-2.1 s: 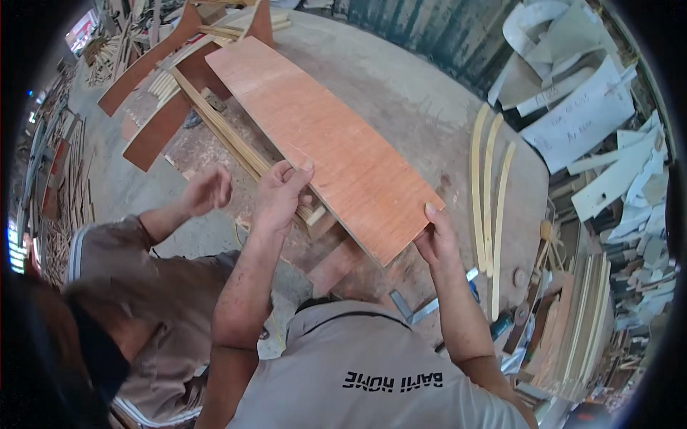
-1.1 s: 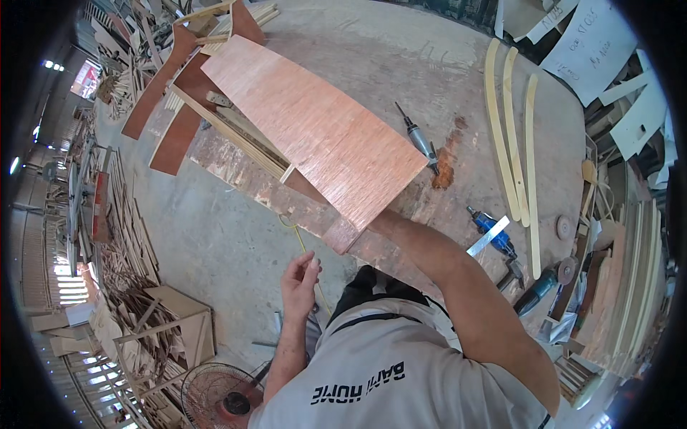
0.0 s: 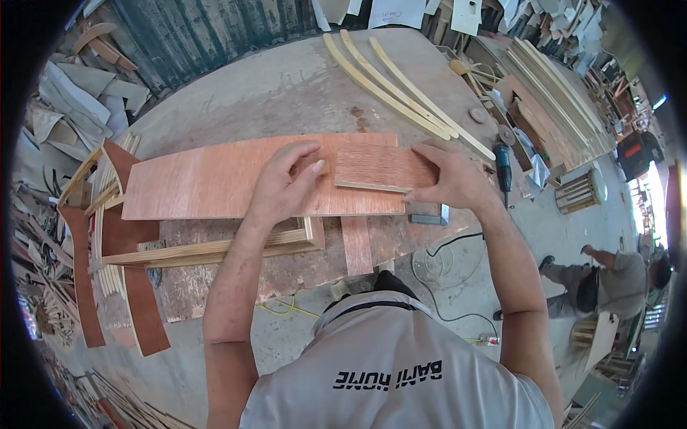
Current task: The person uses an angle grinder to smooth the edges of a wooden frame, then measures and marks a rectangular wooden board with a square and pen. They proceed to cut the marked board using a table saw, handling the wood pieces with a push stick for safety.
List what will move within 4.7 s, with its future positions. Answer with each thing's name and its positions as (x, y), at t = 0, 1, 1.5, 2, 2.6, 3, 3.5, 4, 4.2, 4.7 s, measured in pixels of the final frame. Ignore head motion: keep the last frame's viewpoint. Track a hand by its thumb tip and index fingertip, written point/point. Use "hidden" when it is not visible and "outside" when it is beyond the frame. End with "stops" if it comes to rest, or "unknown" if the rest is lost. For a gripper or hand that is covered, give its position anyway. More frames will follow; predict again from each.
large plywood board: (252, 177) (252, 177) (252, 177) (252, 177) (252, 177) (266, 183) (241, 192) (232, 214) (251, 197) (268, 181)
small plywood strip: (386, 168) (392, 174) (393, 168) (392, 161) (410, 175) (388, 194) hidden hidden hidden (372, 177)
left hand: (317, 167)/(316, 150) (321, 177)/(322, 160) (323, 181)/(321, 161) (320, 179)/(315, 153) (310, 171)/(302, 149) (255, 155)/(239, 143) (270, 148)/(241, 157) (243, 167)/(226, 177) (222, 171)/(209, 182) (266, 207)/(246, 186)
right hand: (417, 198)/(419, 145) (463, 177)/(454, 171) (469, 163)/(456, 158) (471, 156)/(456, 153) (425, 191)/(420, 189) (397, 200)/(382, 210) (398, 169)/(385, 171) (381, 151)/(370, 155) (357, 130)/(343, 138) (426, 234)/(424, 240)

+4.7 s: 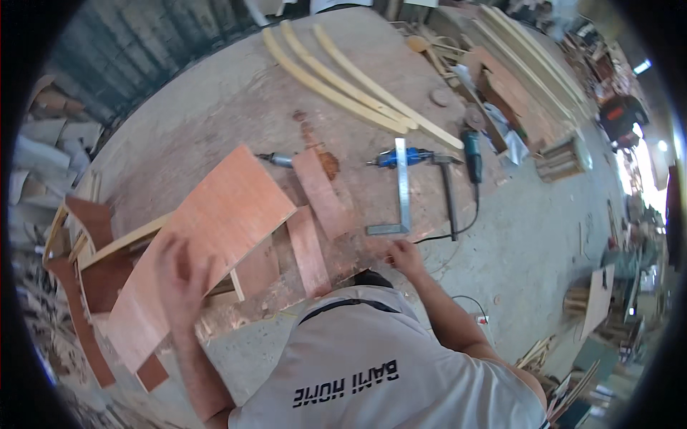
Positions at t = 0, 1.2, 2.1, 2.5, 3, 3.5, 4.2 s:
metal try square: (404, 195) (334, 219) (338, 243) (357, 234) (359, 301) (149, 249) (199, 215)
blue and silver pen: hidden hidden hidden hidden hidden (403, 153) (357, 184)
left hand: (205, 260)/(183, 241) (312, 227)/(324, 230) (340, 250)/(338, 262) (363, 230)/(359, 242) (373, 278)/(363, 280) (182, 233)/(174, 226) (217, 203)/(213, 201)
right hand: (389, 242)/(388, 247) (393, 210)/(391, 204) (483, 155)/(488, 148) (486, 143)/(492, 138) (488, 117)/(490, 113) (412, 151)/(412, 154) (351, 178)/(346, 173)

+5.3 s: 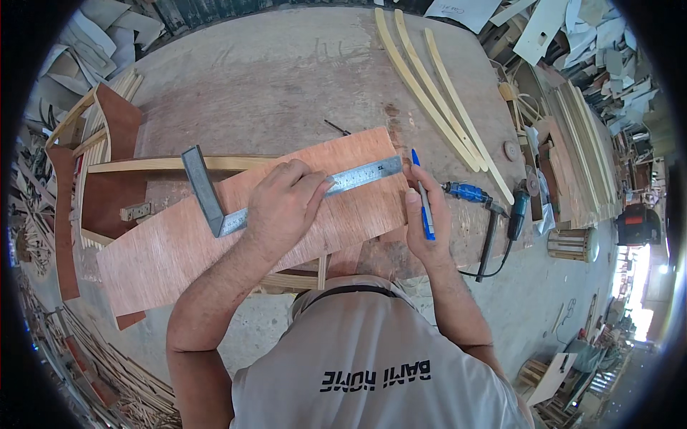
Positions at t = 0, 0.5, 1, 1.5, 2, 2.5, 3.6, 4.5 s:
metal try square: (295, 196) (296, 199) (295, 198) (292, 199) (294, 198) (297, 193) (329, 195) (332, 194)
blue and silver pen: (423, 195) (401, 218) (396, 209) (394, 208) (401, 207) (399, 285) (387, 258) (390, 262)
left hand: (323, 189)/(321, 178) (324, 190)/(322, 177) (323, 190)/(321, 178) (322, 190)/(321, 177) (324, 188)/(320, 177) (287, 115)/(291, 139) (326, 280)/(339, 244) (326, 283)/(342, 249)
right hand: (414, 194)/(415, 170) (369, 211)/(370, 194) (362, 205)/(363, 193) (361, 203)/(363, 195) (370, 198)/(372, 188) (382, 281)/(369, 270) (355, 250)/(347, 250) (358, 251)/(349, 253)

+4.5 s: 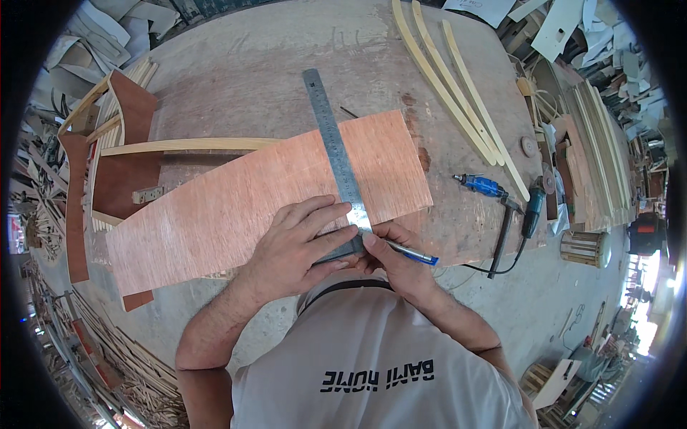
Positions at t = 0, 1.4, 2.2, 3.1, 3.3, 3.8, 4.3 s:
metal try square: (346, 177) (343, 179) (344, 177) (339, 185) (228, 190) (298, 263) (148, 291)
blue and silver pen: (403, 250) (382, 127) (377, 109) (483, 227) (475, 233) (356, 298) (168, 323)
left hand: (335, 268)/(353, 233) (333, 268)/(349, 234) (332, 269)/(349, 233) (327, 266)/(323, 234) (218, 300)/(197, 256) (279, 374)/(257, 340) (182, 352)/(160, 318)
right hand: (370, 236)/(361, 239) (352, 128)/(353, 124) (349, 119)/(350, 118) (473, 210)/(465, 203) (467, 215)/(460, 210) (322, 308)/(307, 259) (162, 327)/(150, 308)

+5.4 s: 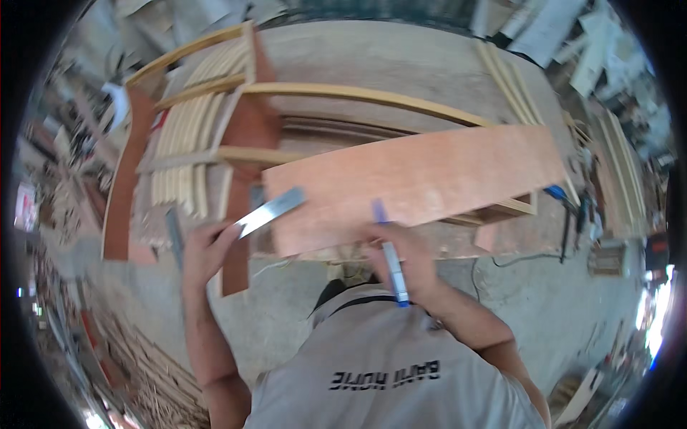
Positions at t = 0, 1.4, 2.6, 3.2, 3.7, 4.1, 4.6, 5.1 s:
metal try square: (242, 227) (253, 214) (255, 216) (256, 215) (240, 184) (318, 204) (319, 200) (322, 199)
blue and silver pen: (391, 255) (343, 228) (369, 220) (370, 205) (405, 246) (373, 277) (361, 262) (379, 259)
left hand: (234, 229)/(232, 233) (262, 221)/(273, 200) (260, 222)/(272, 202) (259, 223)/(270, 202) (239, 198)/(245, 184) (311, 170)/(310, 169) (307, 282)/(317, 246) (312, 278)/(320, 247)
right hand: (365, 253)/(363, 230) (333, 223)/(329, 200) (348, 212)/(350, 189) (341, 202)/(344, 195) (376, 236)/(376, 221) (336, 282)/(340, 282) (332, 255)/(324, 265) (344, 247)/(338, 258)

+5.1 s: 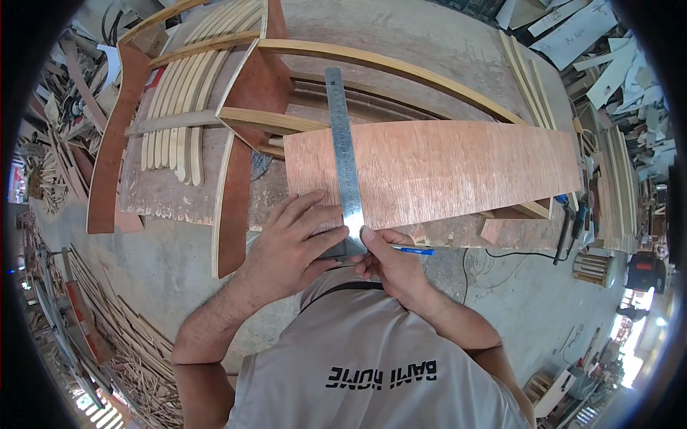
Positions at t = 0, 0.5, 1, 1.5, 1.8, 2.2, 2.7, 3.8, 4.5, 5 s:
metal try square: (348, 177) (347, 179) (350, 179) (350, 176) (349, 178) (348, 177) (350, 177) (554, 266) (545, 181) (541, 180)
blue and silver pen: (403, 249) (404, 251) (408, 253) (420, 132) (399, 123) (398, 141) (388, 118) (528, 301) (542, 201) (540, 200)
right hand: (367, 233)/(357, 243) (369, 235)/(358, 241) (371, 241)/(361, 243) (387, 127)/(386, 122) (369, 124)/(372, 122) (365, 147)/(369, 144) (361, 133)/(370, 137) (524, 289)/(517, 282) (536, 203)/(546, 193) (475, 222)/(495, 206)

